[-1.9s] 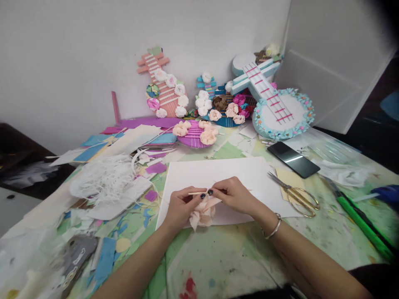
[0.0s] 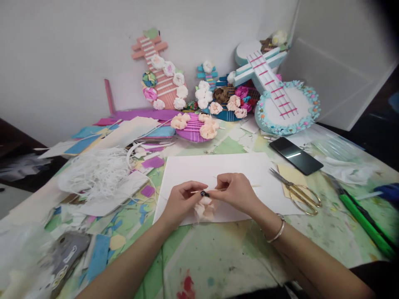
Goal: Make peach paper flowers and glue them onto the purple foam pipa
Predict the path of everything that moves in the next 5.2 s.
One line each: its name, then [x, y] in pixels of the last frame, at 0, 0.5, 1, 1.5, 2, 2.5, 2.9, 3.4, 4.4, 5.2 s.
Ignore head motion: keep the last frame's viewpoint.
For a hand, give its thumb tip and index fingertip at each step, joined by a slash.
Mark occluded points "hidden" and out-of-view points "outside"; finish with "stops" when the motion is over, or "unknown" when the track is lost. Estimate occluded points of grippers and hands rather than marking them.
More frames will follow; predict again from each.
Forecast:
left hand: [205, 193]/[207, 188] [202, 194]/[204, 189] [203, 196]/[208, 200] [204, 196]/[209, 200] [200, 199]/[208, 198] [199, 203]/[210, 200] [199, 200]/[204, 207] [198, 200]/[203, 204] [196, 202]/[202, 203] [197, 199]/[202, 199]
right hand: [209, 192]/[223, 195] [211, 192]/[220, 195] [212, 194]/[217, 198] [212, 196]/[218, 200] [212, 196]/[222, 200] [210, 197]/[221, 202] [209, 198]/[220, 203] [208, 197]/[216, 201] [208, 195]/[216, 196] [213, 187]/[222, 190]

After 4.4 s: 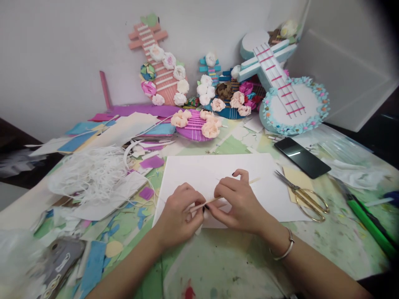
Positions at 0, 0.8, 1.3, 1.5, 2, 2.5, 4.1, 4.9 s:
peach paper flower: [201, 218] [206, 210] [206, 208] [206, 208] [205, 209] [204, 215] [205, 209] [203, 209]
thin wooden stick: [223, 195] [228, 191] [229, 187] [230, 188] [231, 188] [232, 189] [220, 184] [220, 179]
blue hot glue gun: outside outside outside outside outside outside outside [390, 209]
left hand: [198, 209]/[205, 210] [200, 206]/[205, 207] [202, 207]/[207, 211] [202, 208]/[207, 212] [201, 209]/[204, 213] [204, 202]/[207, 200] [205, 202]/[203, 195] [202, 202]/[200, 194]
right hand: [212, 201]/[219, 202] [218, 192]/[227, 197] [218, 191]/[228, 195] [218, 192]/[228, 195] [217, 193]/[227, 195] [215, 198]/[224, 199] outside [394, 232]/[371, 216]

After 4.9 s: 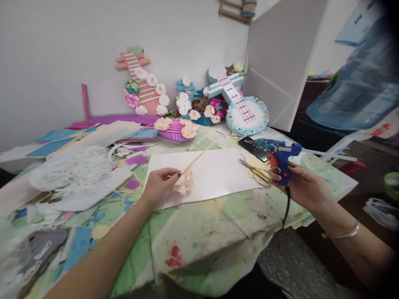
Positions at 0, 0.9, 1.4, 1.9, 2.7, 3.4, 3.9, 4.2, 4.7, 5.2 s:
peach paper flower: [184, 184] [186, 185] [181, 178] [155, 166] hidden hidden [140, 161] stops
blue hot glue gun: [281, 154] [297, 151] [286, 135] [273, 119] [238, 126] [247, 125] [245, 128] [244, 128] [241, 128] [237, 128]
purple foam pipa: [176, 130] [176, 130] [176, 130] [176, 130] [177, 128] [174, 140] [182, 165] stops
large peach paper flower: [188, 132] [188, 132] [188, 132] [188, 132] [188, 132] [189, 141] [198, 174] stops
left hand: [183, 176]/[181, 174] [183, 176]/[183, 175] [179, 170]/[177, 170] [157, 159]/[157, 160] [177, 136]/[180, 138] [167, 146]/[171, 146] [171, 184]/[179, 180] [172, 189]/[179, 183] [174, 187]/[180, 181] [173, 187]/[179, 179]
right hand: [287, 168]/[278, 163] [291, 163]/[296, 162] unknown

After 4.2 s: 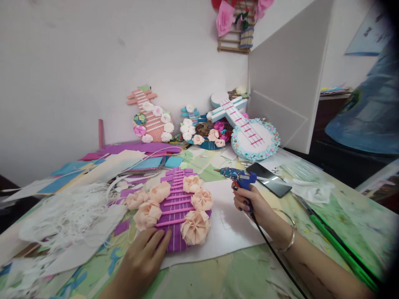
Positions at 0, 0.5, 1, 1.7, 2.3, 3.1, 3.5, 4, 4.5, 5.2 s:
blue hot glue gun: [243, 179] [240, 179] [239, 180] [237, 184] [236, 190] [241, 190] [241, 190] [242, 190] [243, 188] [235, 192]
purple foam pipa: [175, 208] [175, 208] [175, 207] [174, 203] [179, 188] [183, 183] [185, 182] [183, 183] [185, 180] [187, 177]
large peach paper flower: [196, 227] [196, 224] [196, 225] [190, 221] [186, 206] [193, 203] [194, 203] [193, 202] [191, 184] [192, 180]
left hand: [161, 247]/[170, 237] [164, 245]/[171, 234] [162, 243]/[171, 231] [158, 236]/[166, 224] [167, 212]/[171, 202] [190, 203]/[187, 207] [189, 200]/[191, 206] [180, 214]/[196, 209] [184, 194]/[187, 179] [186, 190]/[191, 179]
right hand: [234, 190]/[236, 190] [233, 191]/[234, 189] [233, 191]/[232, 189] [230, 192]/[233, 196] [228, 201]/[230, 204] [233, 202]/[234, 205] [232, 202]/[233, 206] [233, 202]/[234, 206] [234, 200]/[234, 202] [225, 201]/[226, 204]

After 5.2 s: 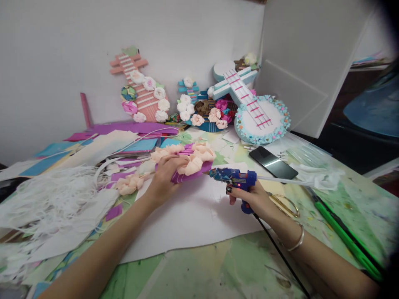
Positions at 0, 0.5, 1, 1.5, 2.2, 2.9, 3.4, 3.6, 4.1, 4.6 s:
blue hot glue gun: [239, 179] [239, 181] [241, 178] [243, 178] [249, 175] [257, 170] [260, 169] [260, 168] [260, 168] [264, 166]
purple foam pipa: [184, 161] [185, 161] [185, 162] [185, 163] [188, 162] [191, 163] [192, 169] stops
large peach paper flower: [190, 164] [193, 169] [195, 171] [195, 172] [189, 163] [191, 163] [203, 179] [203, 186] stops
left hand: [183, 175]/[188, 163] [182, 177]/[193, 167] [183, 180]/[191, 171] [182, 180]/[191, 170] [185, 179]/[176, 157] [181, 178]/[196, 171] [192, 192]/[201, 181] [191, 193]/[205, 189] [189, 197]/[202, 189] [192, 198]/[201, 187]
right hand: [227, 189]/[228, 191] [229, 192]/[229, 192] [231, 188]/[231, 189] [233, 187]/[233, 187] [236, 185]/[235, 184] [243, 180]/[243, 182] [247, 179]/[246, 180] [247, 178]/[246, 180] [247, 179]/[246, 179] [247, 174]/[248, 172]

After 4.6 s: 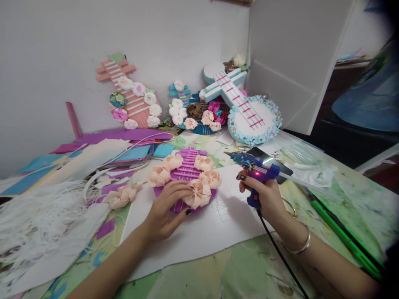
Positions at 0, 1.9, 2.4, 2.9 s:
blue hot glue gun: [257, 169] hidden hidden [221, 176]
purple foam pipa: [185, 177] [176, 177] [176, 185] [177, 183]
large peach paper flower: [198, 194] [188, 213] [199, 216] [202, 215]
left hand: [186, 208]/[195, 197] [179, 193]/[190, 198] [192, 222]/[193, 226] [199, 218]/[202, 212]

